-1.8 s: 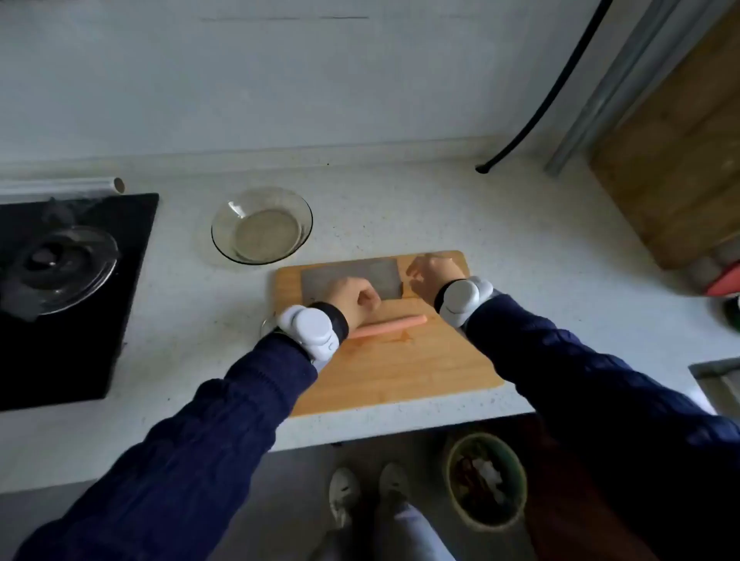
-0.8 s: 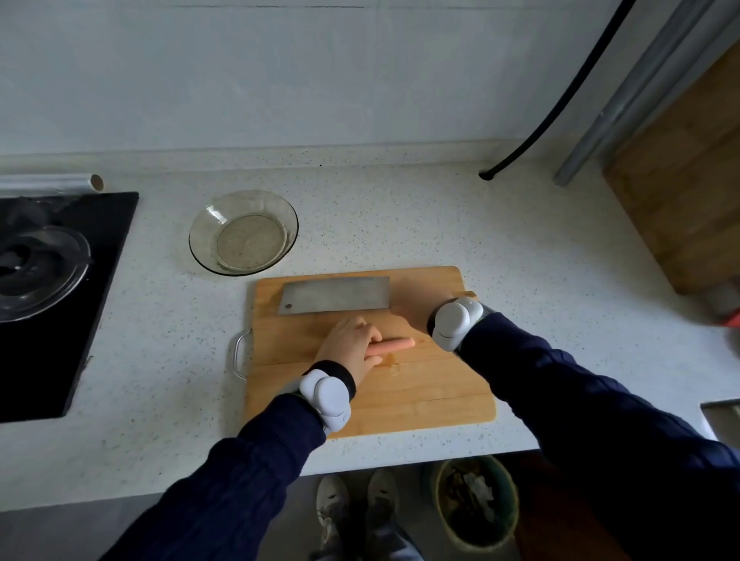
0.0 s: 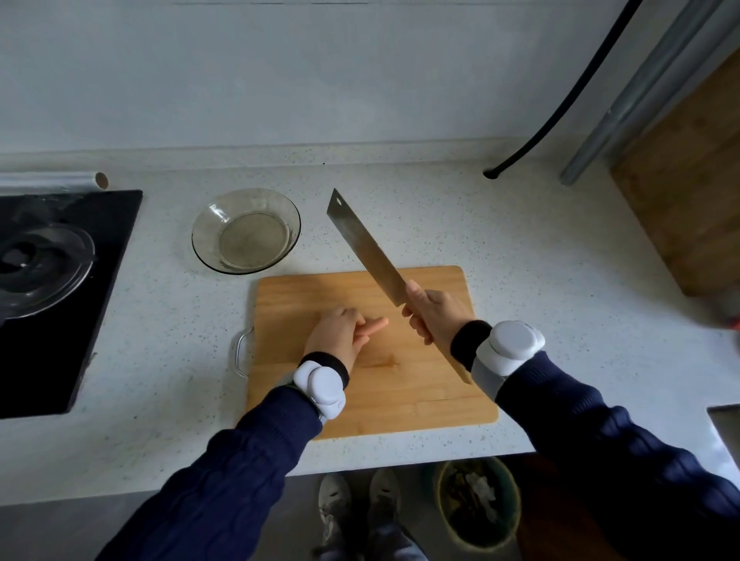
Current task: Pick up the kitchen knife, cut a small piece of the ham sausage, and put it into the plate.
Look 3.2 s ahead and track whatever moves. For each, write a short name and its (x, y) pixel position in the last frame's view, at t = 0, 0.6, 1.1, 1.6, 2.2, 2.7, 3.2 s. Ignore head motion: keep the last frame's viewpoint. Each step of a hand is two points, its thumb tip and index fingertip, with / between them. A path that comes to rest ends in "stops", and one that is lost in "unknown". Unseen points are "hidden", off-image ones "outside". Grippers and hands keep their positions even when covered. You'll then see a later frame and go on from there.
steel cleaver with wooden handle: (373, 257) (356, 296) (358, 302) (357, 305) (358, 306) (351, 300) (358, 289)
pink ham sausage: (358, 333) (347, 334) (345, 334) (346, 335) (346, 334) (344, 334) (329, 345)
small sausage end piece: hidden hidden hidden hidden hidden (368, 309) (373, 268)
left hand: (365, 328)/(361, 318) (359, 324)/(350, 315) (363, 324)/(358, 321) (366, 324)/(359, 324) (359, 325)/(354, 323) (363, 324)/(369, 304) (300, 283)/(297, 289)
right hand: (405, 278)/(404, 317) (385, 322)/(385, 356) (387, 330)/(386, 364) (387, 330)/(387, 365) (389, 334)/(389, 368) (385, 332)/(391, 359) (383, 326)/(401, 322)

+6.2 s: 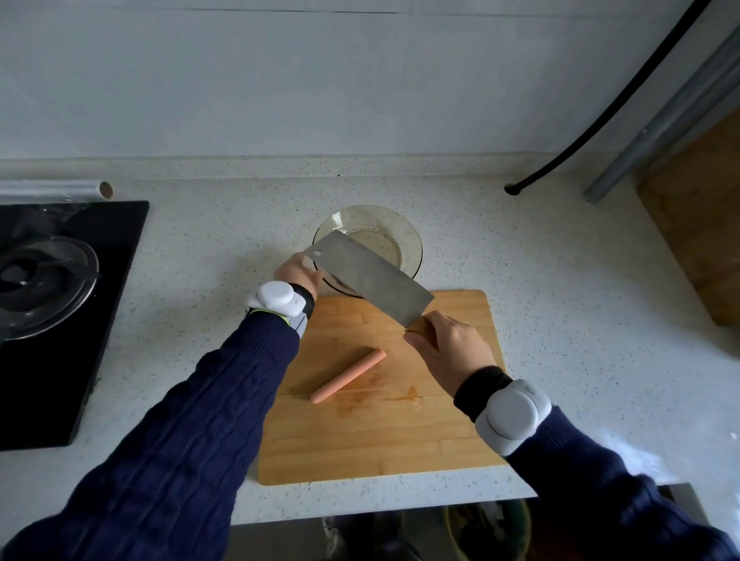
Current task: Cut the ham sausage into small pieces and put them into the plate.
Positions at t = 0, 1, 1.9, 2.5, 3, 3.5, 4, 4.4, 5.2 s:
steel cleaver with wooden handle: (379, 283) (372, 342) (375, 350) (373, 350) (380, 340) (354, 347) stops
left hand: (313, 270)/(307, 263) (367, 375)/(371, 367) (368, 368)/(371, 363) (359, 367)/(369, 357) (370, 373)/(366, 369) (357, 378)/(359, 372) stops
right hand: (405, 327)/(423, 327) (410, 373)/(406, 406) (411, 382)/(411, 417) (408, 382)/(408, 415) (416, 374)/(412, 407) (393, 381)/(394, 411) stops

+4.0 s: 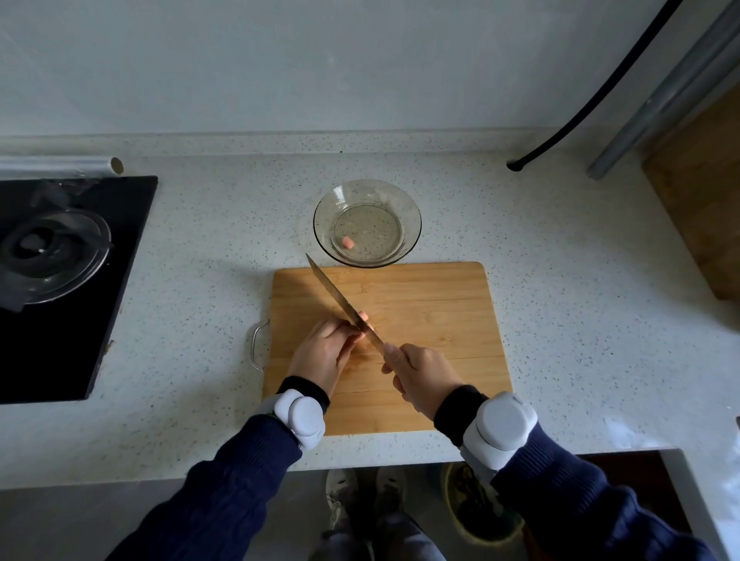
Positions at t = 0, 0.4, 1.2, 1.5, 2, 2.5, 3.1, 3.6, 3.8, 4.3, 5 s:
steel cleaver with wooden handle: (349, 309) (348, 309) (350, 311) (359, 310) (345, 307) (338, 316) (340, 321) (339, 319) (338, 319) (338, 320) (347, 324)
pink ham sausage: (349, 341) (348, 341) hidden hidden (340, 344) (327, 338) stops
left hand: (356, 340)/(356, 335) (354, 341)/(357, 335) (351, 340)/(358, 332) (351, 342)/(356, 336) (349, 346)/(347, 338) (332, 328)/(334, 326) (337, 332)/(335, 329) (336, 333)/(334, 328) (337, 333)/(334, 328) (332, 335)/(330, 331) (329, 338)/(331, 329)

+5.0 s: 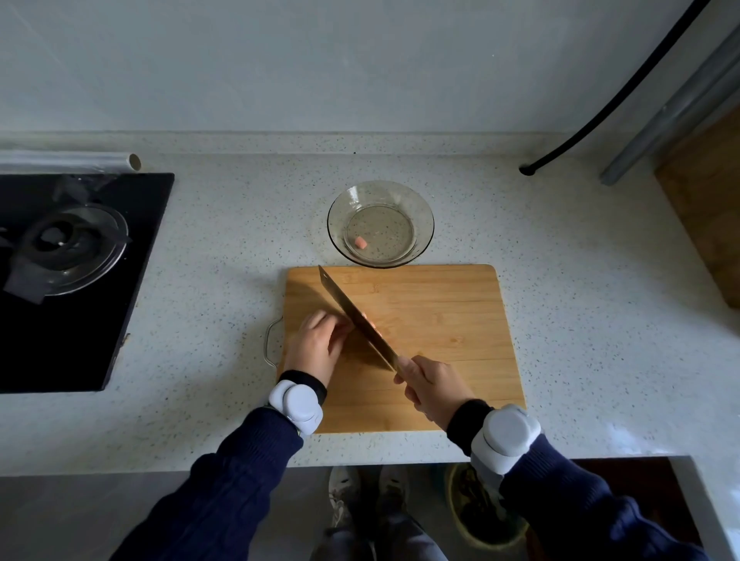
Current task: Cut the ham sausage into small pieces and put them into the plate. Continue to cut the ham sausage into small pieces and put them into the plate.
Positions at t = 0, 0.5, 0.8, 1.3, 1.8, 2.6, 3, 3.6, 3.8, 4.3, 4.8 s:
steel cleaver with wooden handle: (361, 323) (364, 274) (369, 262) (380, 249) (379, 246) (387, 248) (387, 240) (363, 261) (345, 293) (334, 310) (330, 308)
left hand: (341, 336)/(344, 328) (347, 341)/(342, 323) (355, 333)/(339, 318) (368, 238)/(354, 237) (391, 253)/(387, 237) (383, 216)/(383, 212) (345, 219)/(348, 212) (342, 320)/(339, 317) (350, 326)/(335, 327) (342, 331)/(338, 332) (340, 335)/(337, 332)
right hand: (399, 354)/(397, 383) (399, 317)/(415, 334) (402, 297)/(421, 298) (408, 276)/(425, 270) (409, 269)/(423, 263) (412, 271)/(421, 271) (411, 264)/(428, 281) (393, 280)/(391, 318) (378, 314)/(376, 349) (368, 335)/(365, 365) (365, 335)/(363, 365)

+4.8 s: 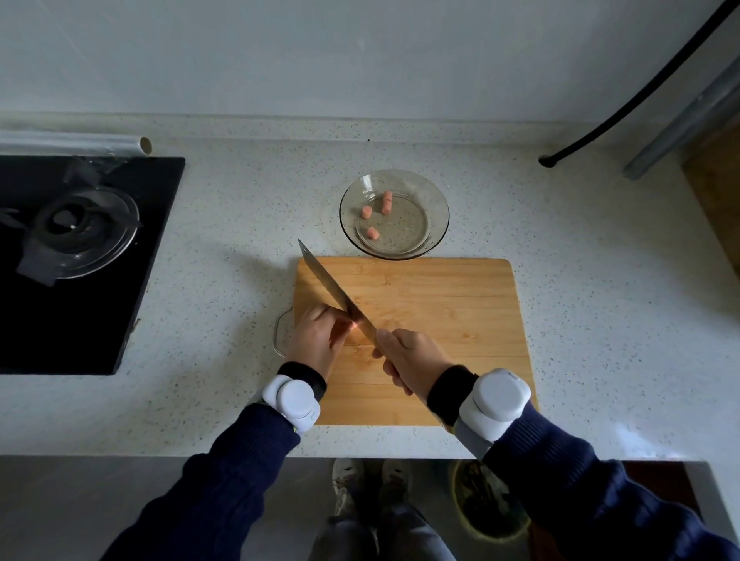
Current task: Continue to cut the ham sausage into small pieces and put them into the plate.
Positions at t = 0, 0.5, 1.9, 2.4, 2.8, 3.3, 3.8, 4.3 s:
steel cleaver with wooden handle: (342, 300) (341, 298) (346, 303) (367, 303) (365, 305) (365, 306) (366, 308) (372, 311)
pink ham sausage: (340, 331) (340, 331) (337, 332) (354, 320) stops
left hand: (351, 327)/(347, 324) (351, 327)/(346, 324) (338, 338)/(335, 329) (360, 320)/(360, 314) (358, 321)/(359, 315) (362, 319)/(356, 316) (356, 322)/(353, 315) (355, 323)/(351, 315)
right hand: (378, 328)/(374, 358) (377, 327)/(373, 358) (385, 334)/(382, 364) (407, 335)/(402, 364) (406, 337)/(402, 366) (405, 336)/(402, 366) (406, 338)/(405, 369) (411, 341)/(405, 369)

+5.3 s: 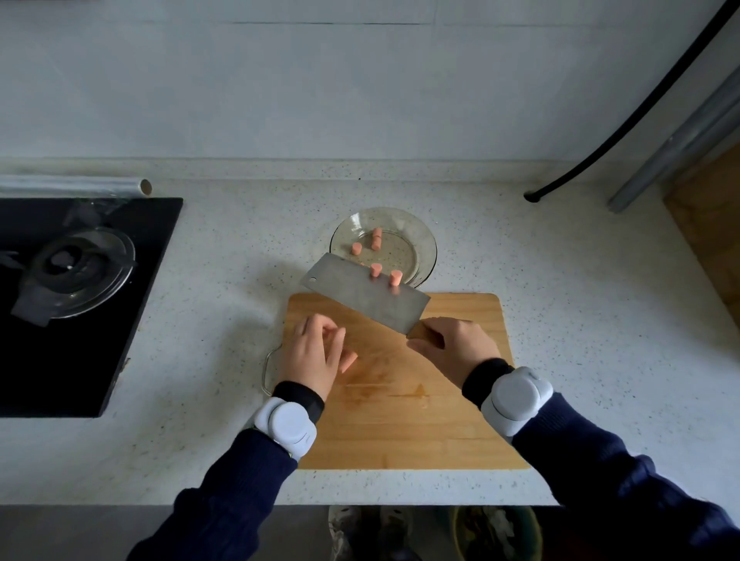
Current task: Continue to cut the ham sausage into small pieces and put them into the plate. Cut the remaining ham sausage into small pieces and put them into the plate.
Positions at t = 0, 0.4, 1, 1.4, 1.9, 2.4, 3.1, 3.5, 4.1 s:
steel cleaver with wooden handle: (375, 298) (373, 295) (385, 298) (382, 303) (377, 275) (352, 329) (343, 349) stops
left hand: (341, 327)/(331, 329) (389, 280)/(357, 252) (390, 259)/(383, 256) (380, 255)/(380, 241) (325, 276)/(326, 274) (342, 352)/(334, 350) (348, 365)/(341, 363) stops
right hand: (409, 337)/(423, 346) (405, 327)/(419, 331) (412, 324)/(424, 327) (410, 330)/(418, 331) (413, 316)/(420, 340) (390, 350)/(387, 385) (384, 374)/(387, 408) stops

